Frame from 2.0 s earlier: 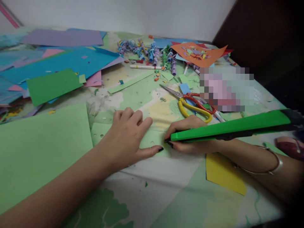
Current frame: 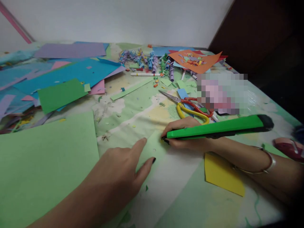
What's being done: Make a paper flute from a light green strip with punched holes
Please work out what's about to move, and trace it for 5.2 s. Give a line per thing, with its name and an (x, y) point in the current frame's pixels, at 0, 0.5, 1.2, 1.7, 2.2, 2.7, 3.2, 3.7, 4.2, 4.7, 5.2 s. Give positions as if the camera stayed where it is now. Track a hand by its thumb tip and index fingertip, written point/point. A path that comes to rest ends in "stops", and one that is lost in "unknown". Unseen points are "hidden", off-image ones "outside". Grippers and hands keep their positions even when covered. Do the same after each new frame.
light green paper strip with holes: (143, 166) (127, 197) (124, 191) (123, 192) (180, 192) (177, 190) (177, 189) (177, 190) (187, 186) (187, 185) (190, 185)
green utility knife: (216, 129) (217, 126) (218, 127) (215, 130) (212, 125) (208, 121) (212, 122) (213, 120) (214, 124) (217, 126) (221, 129)
left hand: (149, 158)/(147, 142) (158, 160)/(162, 142) (160, 158)/(162, 134) (162, 158)/(157, 136) (159, 155)/(155, 140) (159, 155)/(162, 149) (160, 155)/(162, 150) (161, 165)/(161, 149) (168, 175)/(159, 154) (168, 172)/(161, 153) (168, 171)/(161, 154)

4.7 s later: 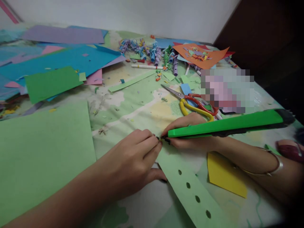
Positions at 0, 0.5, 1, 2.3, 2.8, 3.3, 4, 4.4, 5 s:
light green paper strip with holes: (190, 187) (193, 187) (197, 178) (198, 172) (168, 161) (154, 147) (159, 152) stops
green utility knife: (225, 125) (229, 129) (228, 129) (232, 136) (209, 129) (199, 121) (210, 126) (208, 127) (208, 128)
left hand: (170, 172)/(162, 152) (169, 171)/(162, 153) (166, 164)/(159, 151) (168, 163)/(159, 153) (169, 189)/(158, 174) (148, 203)/(148, 158) (143, 213)/(151, 158) (142, 213)/(150, 158) (141, 213)/(150, 159)
right hand: (170, 139)/(164, 139) (169, 139)/(165, 139) (166, 136)/(172, 141) (168, 137)/(172, 141) (159, 145)/(162, 144) (152, 136)/(155, 139) (159, 140)/(155, 142) (158, 140)/(155, 143) (157, 142)/(156, 142)

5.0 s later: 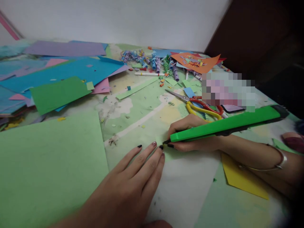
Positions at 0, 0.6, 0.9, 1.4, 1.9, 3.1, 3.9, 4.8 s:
light green paper strip with holes: (173, 155) (173, 156) (171, 155) (174, 167) (175, 169) (176, 170) (182, 163) (147, 112)
green utility knife: (224, 126) (228, 128) (230, 129) (229, 140) (230, 144) (233, 142) (232, 135) (259, 214)
left hand: (167, 225)/(167, 163) (165, 221)/(168, 162) (157, 197)/(163, 149) (156, 178)/(161, 158) (160, 189)/(161, 158) (151, 173)/(161, 159) (153, 173)/(151, 161) (123, 133)/(123, 134)
right hand: (173, 145)/(171, 146) (173, 142)/(173, 145) (171, 144)/(169, 146) (167, 151)/(171, 155) (168, 151)/(171, 156) (168, 152)/(168, 157) (168, 146)/(171, 150) (185, 145)/(169, 132)

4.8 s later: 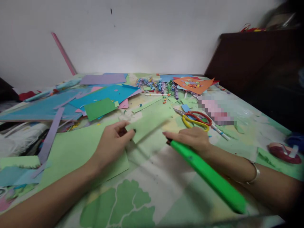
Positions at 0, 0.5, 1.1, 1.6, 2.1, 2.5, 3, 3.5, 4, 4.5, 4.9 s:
light green paper strip with holes: (151, 120) (151, 111) (180, 113) (177, 115) (174, 116) (174, 116) (166, 123) (171, 115) (170, 115) (171, 112) (168, 114)
green utility knife: (202, 170) (171, 166) stops
left hand: (137, 132)/(136, 133) (145, 137)/(147, 138) (150, 154)/(152, 155) (151, 155)/(155, 153) (145, 144)/(155, 149) (154, 152)/(159, 149) (158, 152)/(162, 151) (157, 151)/(159, 154) (157, 148)/(158, 150) (153, 154)/(160, 147) (156, 149)/(159, 150)
right hand: (174, 141)/(165, 133) (179, 128)/(169, 115) (165, 147)/(172, 159) (164, 148)/(170, 159) (166, 143)/(174, 153) (168, 142)/(176, 151) (165, 150)/(164, 157) (164, 153)/(166, 160) (163, 157)/(167, 162) (164, 150)/(168, 156) (163, 153)/(168, 156)

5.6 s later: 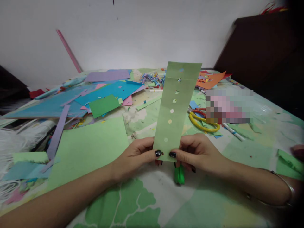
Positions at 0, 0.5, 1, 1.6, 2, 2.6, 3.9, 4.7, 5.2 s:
light green paper strip with holes: (173, 110) (173, 109) (174, 110) (174, 112) (176, 110) (157, 131) (123, 122) (102, 125) (101, 123)
scissors with red and yellow handles: (196, 116) (196, 116) (196, 116) (196, 116) (196, 116) (196, 116) hidden (179, 142) (177, 141)
left hand: (162, 153)/(168, 154) (169, 156)/(173, 152) (165, 153)/(167, 155) (159, 155)/(165, 155) (156, 142)/(157, 148) (165, 145)/(171, 138) (148, 147)/(156, 129) (144, 129)/(143, 115) (139, 129)/(137, 114)
right hand: (170, 155)/(176, 160) (169, 156)/(175, 162) (169, 155)/(174, 165) (170, 156)/(174, 165) (172, 148)/(178, 156) (171, 148)/(174, 160) unknown

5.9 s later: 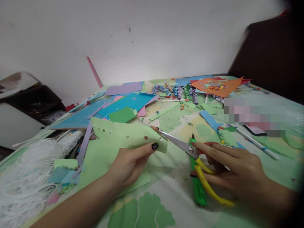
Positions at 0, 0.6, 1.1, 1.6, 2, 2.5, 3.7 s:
light green paper strip with holes: (127, 136) (117, 138) (118, 137) (143, 130) (150, 132) (154, 136) (150, 131)
left hand: (154, 143)/(153, 129) (153, 138)/(149, 125) (153, 138)/(151, 126) (149, 133)/(154, 134) (154, 134)/(160, 141) (157, 136)/(165, 143) (160, 161)/(165, 146)
right hand: (197, 168)/(194, 144) (195, 171)/(192, 149) (197, 164)/(193, 147) (201, 163)/(189, 144) (198, 165)/(188, 146) (198, 164)/(187, 147) (199, 163)/(188, 142)

